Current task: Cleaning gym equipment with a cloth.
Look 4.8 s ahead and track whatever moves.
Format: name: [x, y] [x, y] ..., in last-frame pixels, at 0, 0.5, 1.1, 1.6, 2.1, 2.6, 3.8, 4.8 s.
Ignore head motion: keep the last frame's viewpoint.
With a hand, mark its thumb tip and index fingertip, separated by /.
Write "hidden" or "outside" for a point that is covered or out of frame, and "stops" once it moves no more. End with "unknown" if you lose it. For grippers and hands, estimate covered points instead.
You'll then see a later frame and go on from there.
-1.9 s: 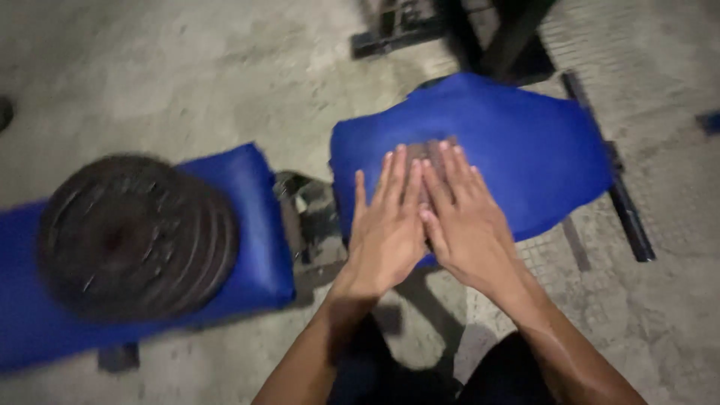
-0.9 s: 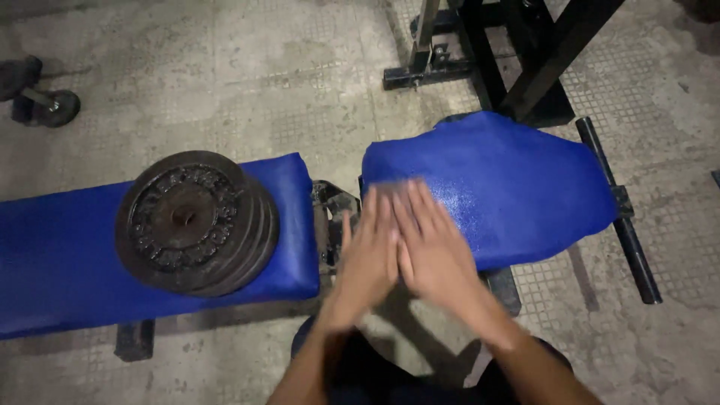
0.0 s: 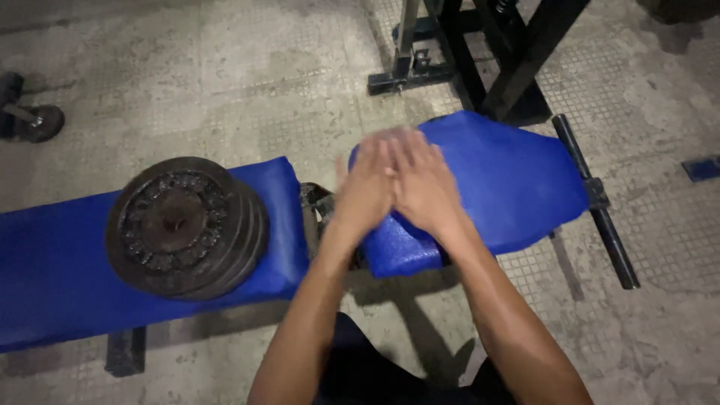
small brownish-pink cloth: [390, 141] [448, 176] [439, 197] [465, 131] [495, 165] [515, 152] [568, 178] [448, 235]
left hand: [390, 175]/[381, 143] [445, 210]/[439, 176] [437, 236]/[425, 196] [458, 160]/[452, 131] [488, 195]/[483, 159] [503, 183]/[500, 149] [549, 218]/[555, 178] [445, 280]/[436, 239]
right hand: [390, 172]/[395, 138] [450, 217]/[458, 179] [444, 248]/[442, 204] [461, 163]/[468, 130] [496, 201]/[504, 166] [510, 189]/[524, 154] [556, 220]/[578, 185] [451, 285]/[456, 243]

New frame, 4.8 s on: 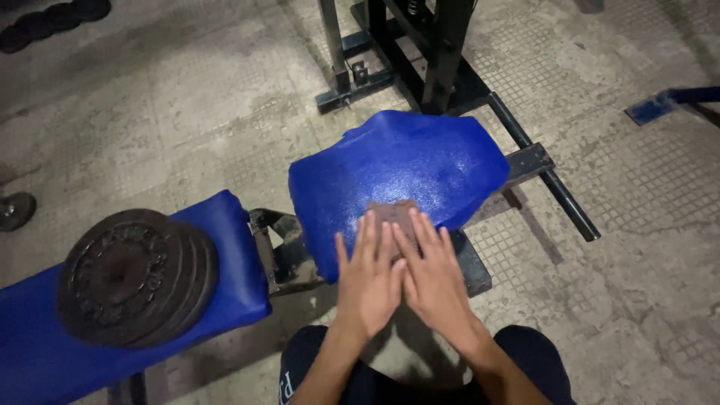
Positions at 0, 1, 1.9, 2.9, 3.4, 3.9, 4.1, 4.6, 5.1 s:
small brownish-pink cloth: [391, 217] [418, 129] [454, 108] [538, 233] [492, 280] [485, 261] [480, 246] [481, 253] [493, 274]
left hand: [398, 261]/[382, 224] [420, 156]/[409, 131] [459, 128]/[446, 106] [519, 248]/[541, 214] [481, 291]/[489, 271] [479, 282]/[479, 260] [480, 265]/[474, 246] [479, 271]/[476, 251] [485, 295]/[483, 275]
right hand: [402, 264]/[398, 223] [417, 160]/[420, 127] [458, 134]/[462, 107] [533, 252]/[530, 230] [494, 292]/[492, 275] [485, 280]/[487, 259] [483, 268]/[486, 249] [484, 271]/[484, 249] [489, 299]/[494, 275]

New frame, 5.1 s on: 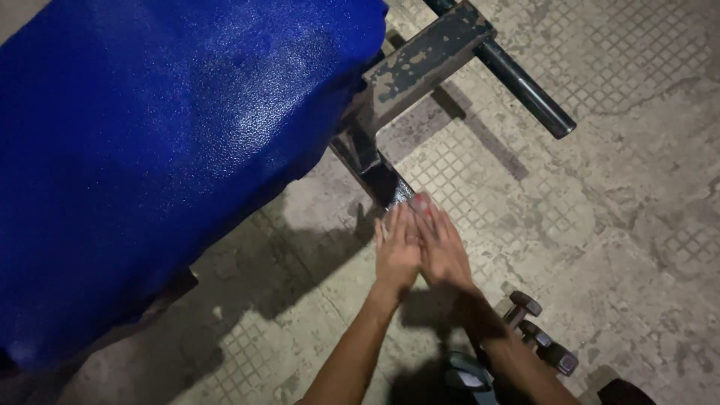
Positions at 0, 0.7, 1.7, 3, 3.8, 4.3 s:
small brownish-pink cloth: [417, 209] [406, 201] [393, 186] [402, 198] [545, 79] [536, 37]
left hand: [416, 239]/[408, 213] [407, 232]/[397, 204] [398, 217]/[390, 193] [403, 220]/[399, 199] [518, 125]/[533, 85] [511, 89]/[520, 48]
right hand: [418, 243]/[417, 210] [411, 233]/[407, 206] [401, 215]/[399, 193] [408, 224]/[406, 200] [545, 106]/[542, 73] [541, 60]/[550, 19]

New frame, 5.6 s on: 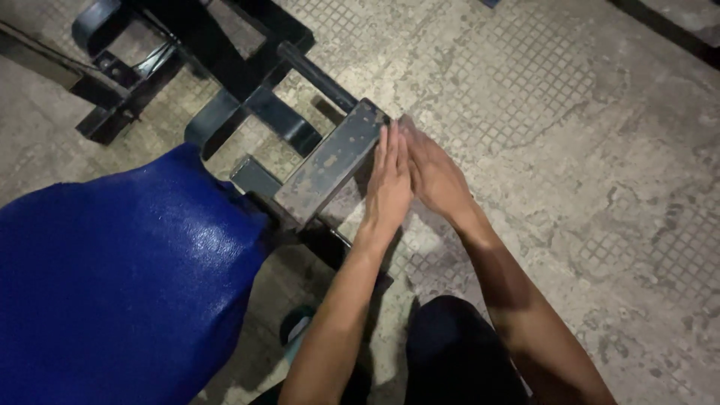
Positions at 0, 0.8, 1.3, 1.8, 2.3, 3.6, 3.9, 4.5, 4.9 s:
small brownish-pink cloth: [404, 129] [430, 141] [458, 162] [460, 161] [402, 126] [381, 131] [368, 135] [367, 153] [363, 153]
left hand: [403, 169]/[401, 132] [424, 156]/[420, 132] [451, 185]/[457, 160] [450, 201]/[461, 165] [404, 161]/[402, 129] [385, 183]/[368, 136] [366, 199]/[356, 158] [367, 227]/[357, 172] [373, 203]/[358, 172]
right hand: [408, 157]/[407, 129] [429, 170]/[432, 134] [457, 190]/[464, 153] [457, 194]/[460, 155] [409, 157]/[407, 125] [385, 166]/[387, 130] [372, 159]/[378, 123] [377, 176]/[378, 143] [377, 176]/[373, 143]

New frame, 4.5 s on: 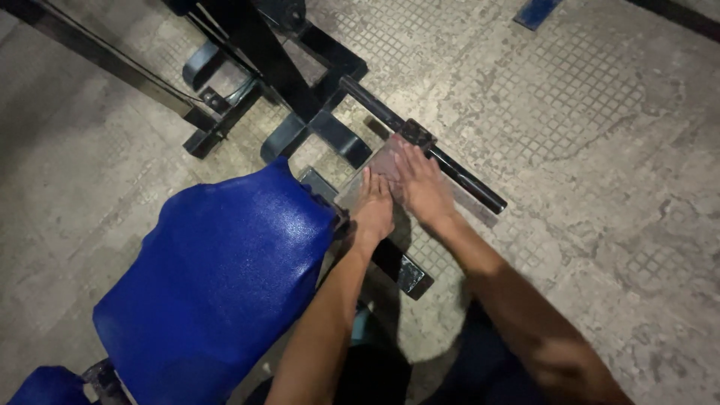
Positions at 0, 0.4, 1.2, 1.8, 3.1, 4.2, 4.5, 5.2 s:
small brownish-pink cloth: [388, 160] [385, 160] [375, 153] [367, 168] [352, 183] [393, 130] stops
left hand: [389, 223]/[381, 176] [395, 203]/[381, 176] [390, 218]/[373, 179] [385, 218]/[373, 187] [408, 234]/[395, 215] [400, 176]/[392, 144] [402, 174]/[388, 140] [406, 159]/[394, 128]
right hand: [397, 179]/[397, 151] [396, 178]/[392, 151] [386, 168]/[383, 139] [387, 183]/[371, 158] [370, 203]/[336, 185] [397, 167]/[396, 131] [399, 162]/[397, 123] [396, 163]/[396, 124]

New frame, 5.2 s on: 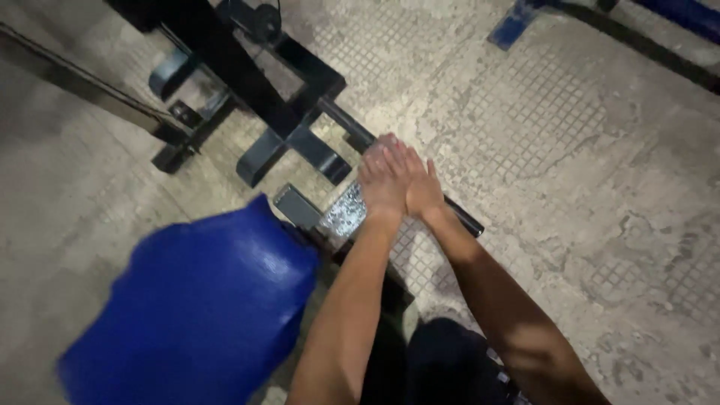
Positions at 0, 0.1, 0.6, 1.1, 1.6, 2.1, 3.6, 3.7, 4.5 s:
small brownish-pink cloth: [387, 147] [389, 143] [356, 18] outside hidden hidden outside outside [256, 49]
left hand: [396, 179]/[384, 148] [397, 180]/[384, 148] [395, 96]/[346, 35] outside outside unknown
right hand: [387, 184]/[387, 146] [396, 178]/[391, 142] [372, 70]/outside outside unknown

